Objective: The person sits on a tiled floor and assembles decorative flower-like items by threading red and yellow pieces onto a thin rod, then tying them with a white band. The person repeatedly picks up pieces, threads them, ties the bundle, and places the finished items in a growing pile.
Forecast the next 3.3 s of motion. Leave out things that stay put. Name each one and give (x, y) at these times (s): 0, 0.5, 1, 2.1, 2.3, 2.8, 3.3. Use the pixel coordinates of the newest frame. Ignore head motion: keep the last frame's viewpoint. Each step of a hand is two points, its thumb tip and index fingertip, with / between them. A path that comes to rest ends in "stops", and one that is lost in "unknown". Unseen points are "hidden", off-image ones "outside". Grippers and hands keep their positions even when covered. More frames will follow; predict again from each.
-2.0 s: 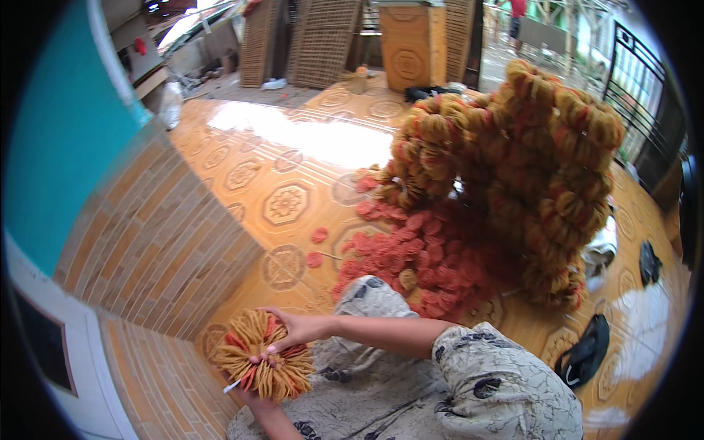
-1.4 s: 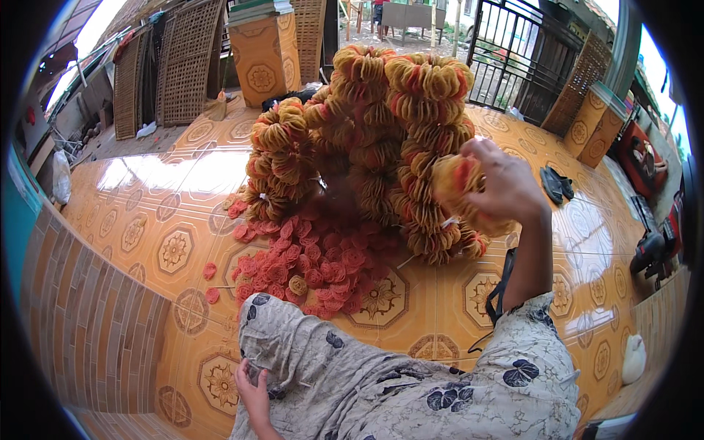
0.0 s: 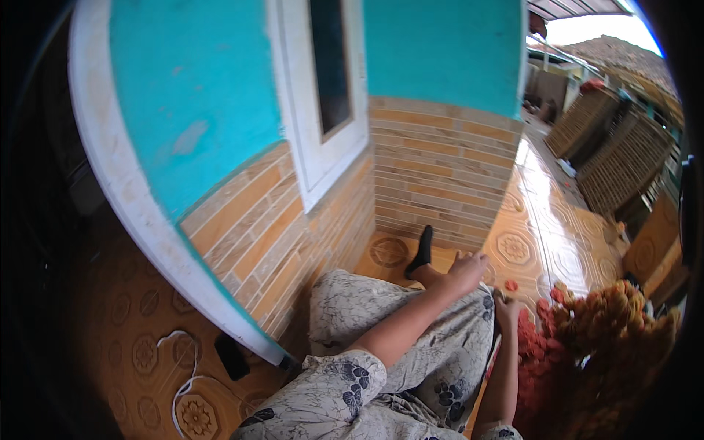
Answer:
left hand: (480, 273)/(481, 263) (325, 380)/(323, 372) (242, 355)/(225, 354) (251, 391)/(227, 393) (245, 398)/(229, 401) (243, 398)/(228, 401) (240, 404)/(225, 405)
right hand: (494, 291)/(496, 299) (512, 253)/(515, 251) (372, 260)/(369, 255) (376, 291)/(374, 286) (375, 289)/(370, 284) (334, 283)/(323, 325) (434, 220)/(304, 295)

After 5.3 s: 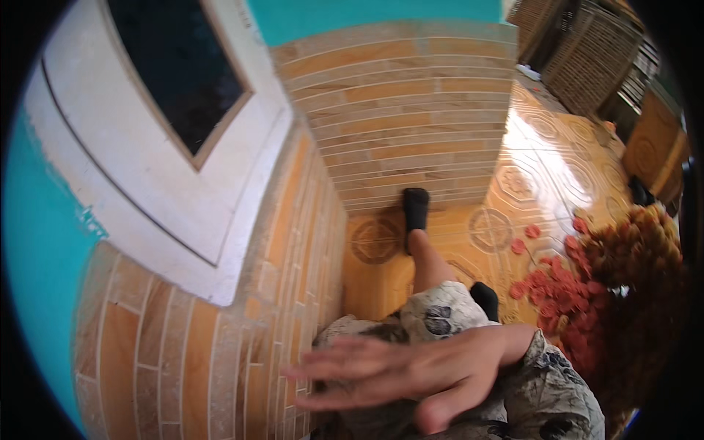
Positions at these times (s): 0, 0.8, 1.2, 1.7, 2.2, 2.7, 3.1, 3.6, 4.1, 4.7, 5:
yellow and red cracker ring: hidden hidden hidden hidden (587, 231) (367, 235) (376, 242) stops
yellow and red cracker ring: hidden hidden hidden hidden hidden hidden hidden hidden (497, 202) (371, 230) (371, 230)
left hand: (322, 427)/(308, 426) (376, 375)/(367, 367) (393, 402)/(390, 392) (425, 342)/(423, 331) (415, 325)/(384, 297) (418, 337)/(380, 301) (398, 319)/(363, 297) (383, 300)/(360, 292) (389, 304)/(366, 296) (385, 303)/(362, 297) (387, 301)/(363, 291)
right hand: (429, 419)/(330, 396) (477, 341)/(482, 339) (571, 359)/(578, 342) unknown

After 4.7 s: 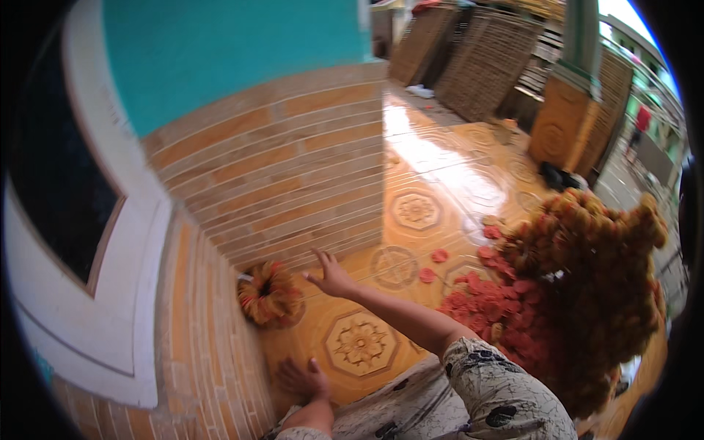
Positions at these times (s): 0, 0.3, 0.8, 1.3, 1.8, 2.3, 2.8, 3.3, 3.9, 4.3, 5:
yellow and red cracker ring: (645, 220) (645, 220) (667, 206) (409, 254) (262, 286) (264, 287) (264, 287) (264, 287) (264, 287) hidden hidden
yellow and red cracker ring: hidden (651, 240) (651, 240) (651, 240) (651, 240) (651, 240) (653, 216) (424, 248) (255, 276) stops
yellow and red cracker ring: (579, 213) (579, 213) (579, 213) (579, 213) (579, 213) (579, 213) (579, 213) (579, 213) (579, 213) (579, 213) (471, 190)
right hand: (307, 274)/(319, 245) (567, 210)/(585, 183) (658, 206)/(670, 209) (437, 217)/(420, 224) (286, 264)/(291, 263) (590, 227)/(607, 215) (640, 218)/(652, 220) (460, 209)/(447, 213) (289, 244)/(293, 245) (521, 219)/(534, 201) (485, 174)/(483, 167)

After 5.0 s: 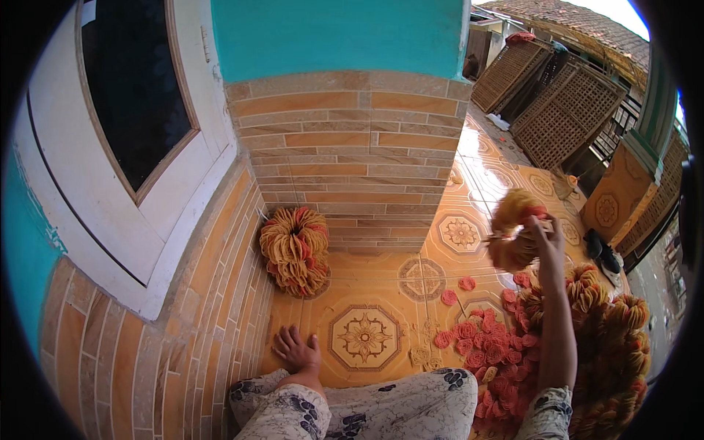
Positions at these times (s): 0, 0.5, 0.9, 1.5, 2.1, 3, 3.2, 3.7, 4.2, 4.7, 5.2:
yellow and red cracker ring: (517, 229) (287, 222) (297, 223) stops
yellow and red cracker ring: hidden hidden (628, 315) (590, 282) (355, 275) (355, 275) (355, 275) hidden hidden hidden hidden
yellow and red cracker ring: hidden hidden hidden hidden hidden (614, 353) (468, 303) (354, 275) (354, 275) hidden hidden
yellow and red cracker ring: hidden hidden hidden hidden hidden hidden hidden hidden (578, 369) (356, 268) (356, 268)
left hand: (313, 336)/(292, 327) (315, 336)/(294, 327) (308, 337)/(287, 326) (313, 336)/(292, 327) (311, 335)/(291, 327) (351, 355)/(350, 341) (350, 368)/(345, 362) (337, 360)/(334, 354) (343, 364)/(339, 358) (342, 363)/(338, 357) (343, 358)/(341, 350)
right hand: (534, 219)/(535, 212) (313, 196)/(330, 202) (527, 258)/(549, 247) (579, 271)/(604, 268) (375, 278)/(391, 263) (605, 364)/(624, 356) (495, 304)/(502, 294) (590, 367)/(618, 357) (588, 361)/(596, 355) (394, 331)/(408, 303) (570, 419)/(599, 407)

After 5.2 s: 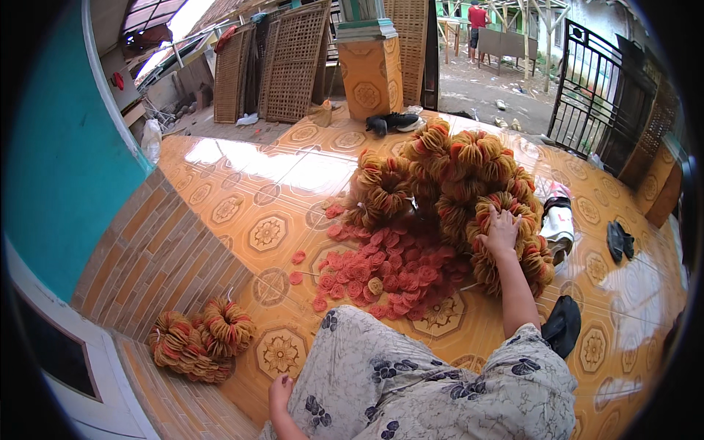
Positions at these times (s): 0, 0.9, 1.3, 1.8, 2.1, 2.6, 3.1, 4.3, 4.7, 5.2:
yellow and red cracker ring: (504, 220) (228, 375) (239, 393) hidden hidden hidden hidden hidden hidden hidden
yellow and red cracker ring: hidden (492, 236) (418, 266) (231, 375) (235, 388) (235, 388) hidden hidden hidden hidden
yellow and red cracker ring: hidden hidden (501, 264) (496, 247) (478, 243) (297, 341) (228, 386) hidden hidden hidden
yellow and red cracker ring: hidden hidden hidden hidden hidden (494, 262) (450, 257) (228, 392) stops
yellow and red cracker ring: (536, 262) (536, 262) (536, 262) (536, 262) (536, 262) (536, 262) (536, 262) (406, 274) (220, 373) (183, 375)
yellow and red cracker ring: hidden hidden hidden hidden hidden hidden hidden (499, 267) (486, 276) (438, 276)
left hand: (290, 379)/(286, 376) (205, 367)/(208, 367) (304, 340)/(312, 320) (225, 365)/(207, 361) (267, 363)/(241, 350) (253, 353)/(274, 334) (231, 365)/(208, 361) (282, 348)/(279, 332) (189, 393)/(203, 373) (234, 361)/(202, 344)
right hand: (480, 236)/(493, 204) (478, 259)/(482, 227) (419, 287)/(427, 255) (477, 266)/(485, 234) (472, 256)/(482, 233) (482, 282)/(488, 255) (453, 263)/(460, 242) (419, 311)/(423, 259) (475, 286)/(486, 255) (449, 274)/(450, 258)

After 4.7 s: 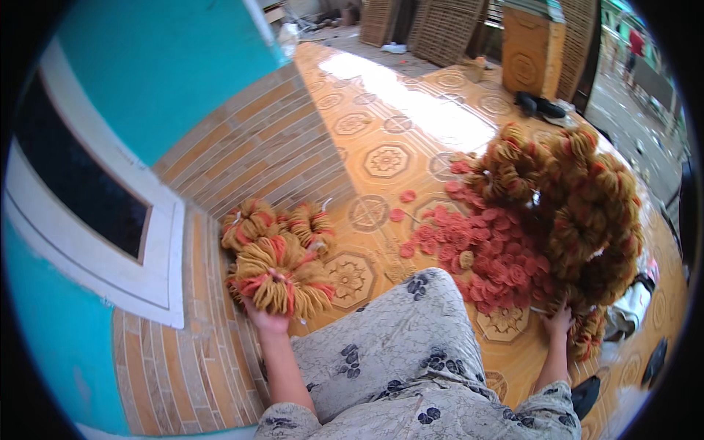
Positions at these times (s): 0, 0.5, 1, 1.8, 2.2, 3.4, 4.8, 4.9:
yellow and red cracker ring: (280, 277) (245, 266) stops
yellow and red cracker ring: (558, 309) (526, 284) (302, 257) (231, 231) hidden hidden hidden hidden
yellow and red cracker ring: (588, 331) (588, 331) (587, 339) (418, 256) (226, 189) hidden hidden hidden
yellow and red cracker ring: (607, 185) (607, 185) (607, 185) (607, 185) (610, 178) (235, 211) (246, 209) (246, 209)
yellow and red cracker ring: hidden hidden hidden hidden hidden (501, 224) (361, 242) (316, 243)
left hand: (239, 284)/(263, 270) (300, 270)/(276, 242) (263, 256)/(247, 245) (375, 248)/(384, 237) (231, 203)/(210, 177) (212, 209)/(207, 202) (316, 238)/(344, 233) (284, 245)/(305, 242)
right hand: (544, 313)/(569, 289) (537, 289)/(544, 273) (574, 301)/(597, 301) (554, 202)/(554, 188) (600, 175)/(609, 158) (255, 234)/(255, 205) (495, 224)/(509, 201) (499, 238)/(509, 210)

